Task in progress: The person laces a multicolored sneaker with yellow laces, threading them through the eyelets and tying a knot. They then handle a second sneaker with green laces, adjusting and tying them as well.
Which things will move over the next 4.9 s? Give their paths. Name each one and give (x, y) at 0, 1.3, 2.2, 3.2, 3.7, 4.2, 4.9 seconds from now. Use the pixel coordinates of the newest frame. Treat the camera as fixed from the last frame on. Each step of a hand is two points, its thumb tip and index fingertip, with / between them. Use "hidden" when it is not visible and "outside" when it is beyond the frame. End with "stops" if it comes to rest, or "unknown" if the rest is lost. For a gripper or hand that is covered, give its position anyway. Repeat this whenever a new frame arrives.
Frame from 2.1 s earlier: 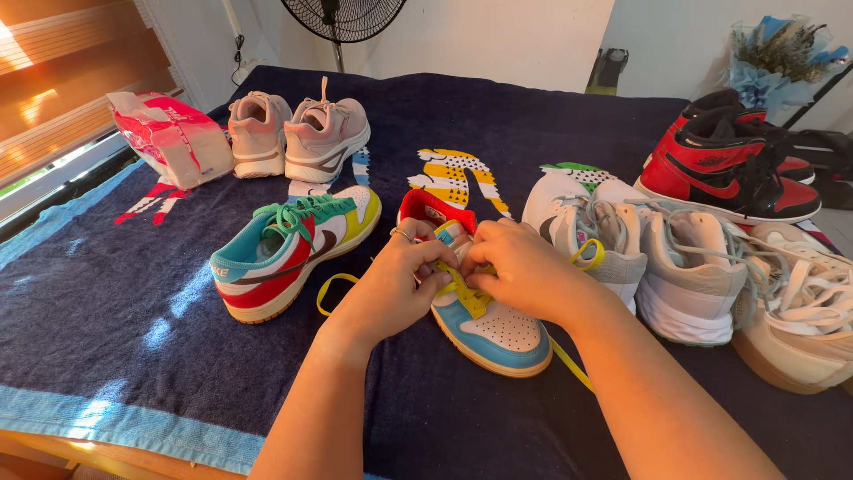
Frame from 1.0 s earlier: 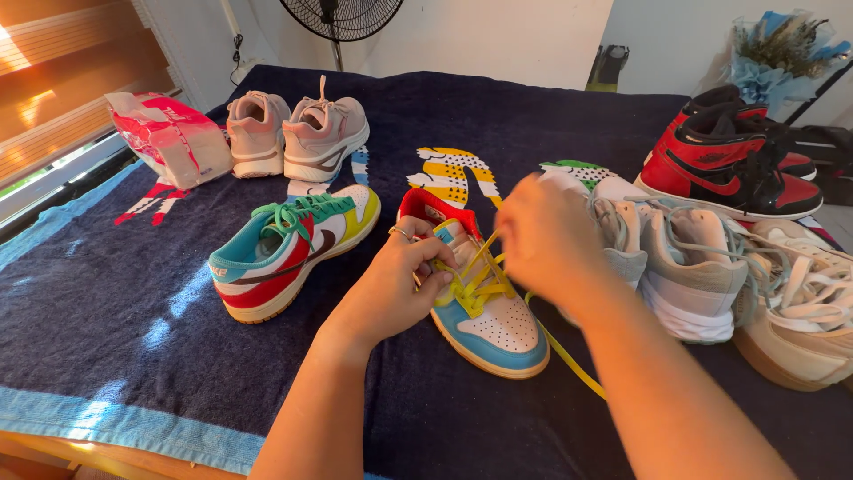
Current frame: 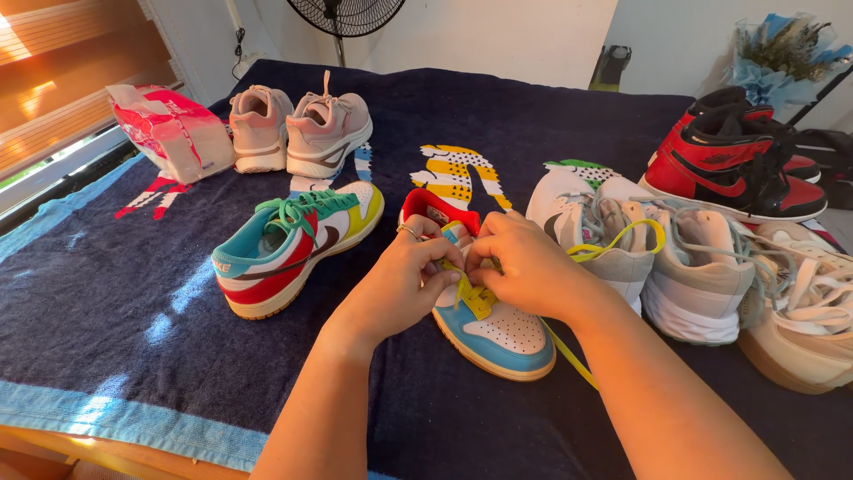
multicolored sneaker with blue toe and red collar: (475, 291) (465, 297) (462, 296) (443, 300) (438, 296) stops
yellow shoelace: (476, 293) (481, 301) (494, 294) (469, 284) (425, 279) (460, 305) (439, 307)
left hand: (458, 280)/(460, 271) (466, 276)/(468, 270) (472, 282)/(467, 282) (459, 283)/(465, 256) (323, 238)/(307, 217) (439, 277)/(443, 272) (394, 262)/(393, 228)
right hand: (475, 277)/(474, 274) (477, 254)/(491, 240) (473, 249)/(477, 218) (466, 256)/(470, 231) (463, 258)/(468, 232) (461, 261)/(465, 231) (454, 266)/(451, 248)

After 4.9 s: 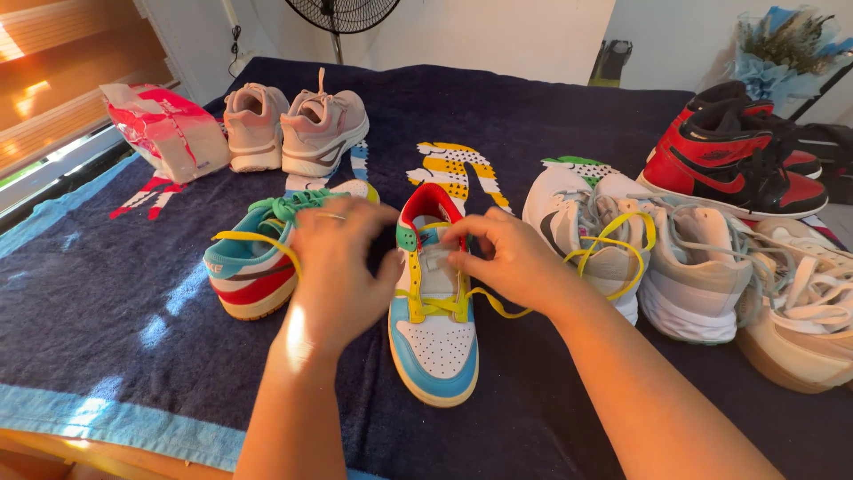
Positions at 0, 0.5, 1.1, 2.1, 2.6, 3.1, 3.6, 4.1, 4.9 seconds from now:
multicolored sneaker with blue toe and red collar: (433, 296) (433, 299) (452, 274) (455, 281) (460, 289) stops
yellow shoelace: (437, 304) (423, 307) (461, 279) (471, 267) (457, 301) (471, 291) (491, 274) (470, 299) (485, 278)
left hand: (392, 260)/(391, 225) (421, 274)/(422, 261) (436, 269)/(422, 258) (439, 291)/(435, 275) (442, 296)/(439, 278) stops
right hand: (452, 264)/(450, 245) (437, 312)/(442, 307) (488, 254)/(496, 243) (516, 212)/(516, 210) (468, 291)/(460, 282) (481, 268)/(478, 253) (588, 185)/(588, 179) (481, 287)/(474, 269) (543, 209)/(550, 208)

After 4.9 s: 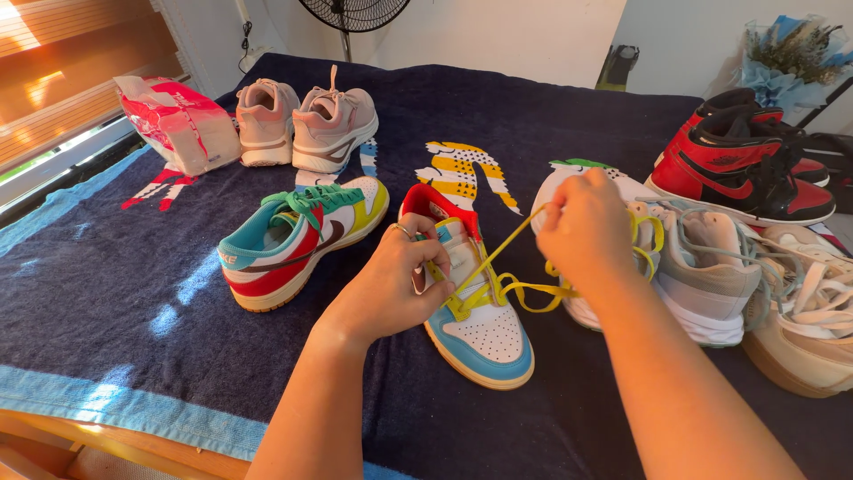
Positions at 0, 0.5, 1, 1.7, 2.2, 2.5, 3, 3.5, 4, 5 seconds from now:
multicolored sneaker with blue toe and red collar: (465, 288) (467, 286) (466, 287) (458, 320) (443, 374) (401, 377) (329, 341) (356, 385) outside hidden
yellow shoelace: (490, 276) (491, 271) (458, 300) (622, 277) (621, 313) (510, 378) (443, 374) (425, 442) outside hidden
left hand: (451, 292)/(444, 278) (446, 324)/(450, 281) (452, 317)/(444, 283) (446, 346)/(436, 316) (447, 397)/(455, 349) (404, 426)/(404, 398) (375, 378)/(359, 359) (360, 444)/(355, 427) unknown
right hand: (551, 208)/(558, 207) (533, 219)/(542, 215) (469, 295)/(466, 291) (476, 333)/(475, 323) (489, 350)/(477, 337) (487, 314)/(487, 303) (415, 353)/(398, 324) (408, 404)/(362, 375) outside unknown

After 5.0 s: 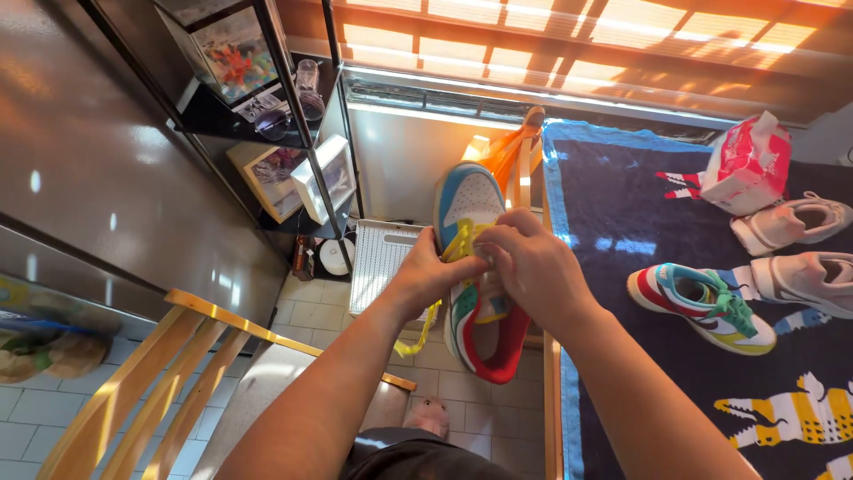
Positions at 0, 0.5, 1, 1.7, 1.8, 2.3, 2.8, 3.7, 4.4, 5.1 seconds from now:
multicolored sneaker with blue toe and red collar: (480, 272) (481, 245) (490, 251) (493, 257) (492, 257) (467, 263) (462, 267) (460, 264) (443, 264) (452, 218)
yellow shoelace: (461, 243) (474, 217) (495, 211) (488, 220) (488, 220) (472, 220) (461, 232) (454, 228) (465, 228) (446, 182)
left hand: (480, 267)/(457, 239) (490, 240)/(468, 207) (497, 242)/(475, 212) (500, 250)/(477, 218) (499, 249)/(477, 218) (473, 255)/(449, 223) (474, 262)/(448, 225) (467, 257)/(442, 225) (450, 254)/(427, 226) (459, 202)/(427, 187)
right hand: (486, 253)/(483, 241) (501, 219)/(502, 211) (542, 207)/(552, 189) (509, 228)/(515, 218) (512, 224)/(521, 219) (517, 227)/(520, 199) (482, 240)/(483, 229) (474, 234)/(478, 228) (521, 225)/(530, 206) (481, 172)/(485, 170)

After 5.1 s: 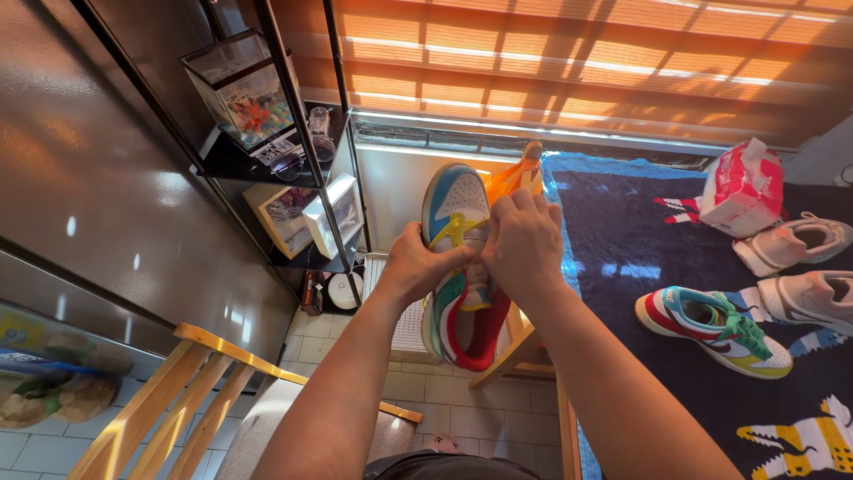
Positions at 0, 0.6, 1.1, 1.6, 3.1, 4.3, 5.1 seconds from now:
multicolored sneaker with blue toe and red collar: (462, 267) (467, 267) (469, 272) (472, 276) (465, 307) (411, 273) (419, 276)
yellow shoelace: (456, 232) (455, 233) (457, 237) (461, 241) (464, 271) (401, 247) (398, 260)
left hand: (469, 252)/(435, 235) (469, 254)/(440, 238) (465, 252)/(446, 244) (473, 258)/(447, 243) (475, 301)/(449, 261) (411, 279)/(386, 246) (400, 262)/(389, 273)
right hand: (490, 221)/(494, 219) (470, 235)/(474, 230) (477, 253)/(482, 250) (485, 252)/(488, 252) (479, 283)/(480, 282) (442, 292)/(447, 241) (454, 289)/(447, 233)

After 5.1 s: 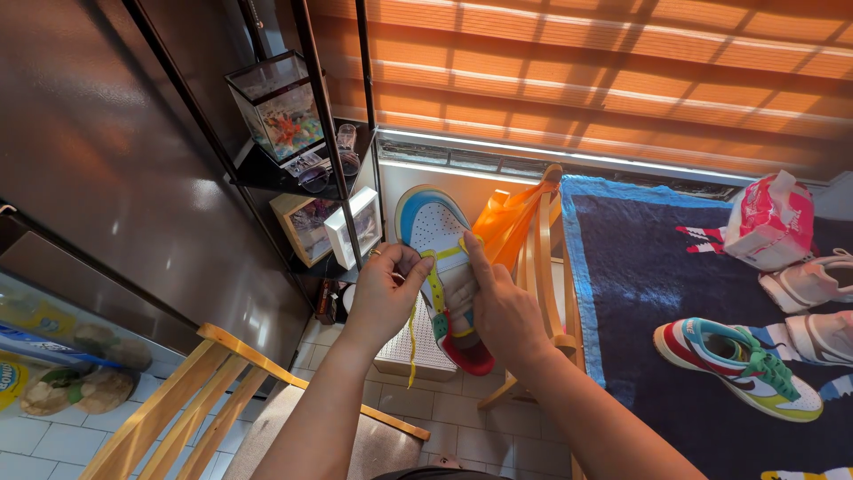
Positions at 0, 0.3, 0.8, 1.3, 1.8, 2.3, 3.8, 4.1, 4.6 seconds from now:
multicolored sneaker with blue toe and red collar: (446, 277) (449, 279) (495, 261) (627, 260) (623, 281) stops
yellow shoelace: (429, 260) (431, 263) (444, 240) (558, 213) (660, 197) (632, 254) (626, 322) stops
multicolored sneaker with green laces: (737, 367) (737, 367) (737, 367) (737, 367) (737, 367) (737, 367) (769, 336) (623, 280) (425, 257)
left hand: (430, 262)/(419, 273) (428, 264)/(418, 273) (389, 261)/(396, 275) (433, 232)/(439, 248) (563, 269)/(560, 273) (556, 336)/(540, 327) (557, 300)/(548, 296) (561, 299)/(553, 269) (405, 296)/(396, 275)
right hand: (480, 292)/(476, 237) (485, 292)/(475, 240) (533, 269)/(531, 221) (659, 259)/(661, 232) (646, 274)/(644, 262) (636, 362)/(660, 353) (692, 329)/(702, 316) (580, 357)/(570, 342) (465, 345)/(464, 338)

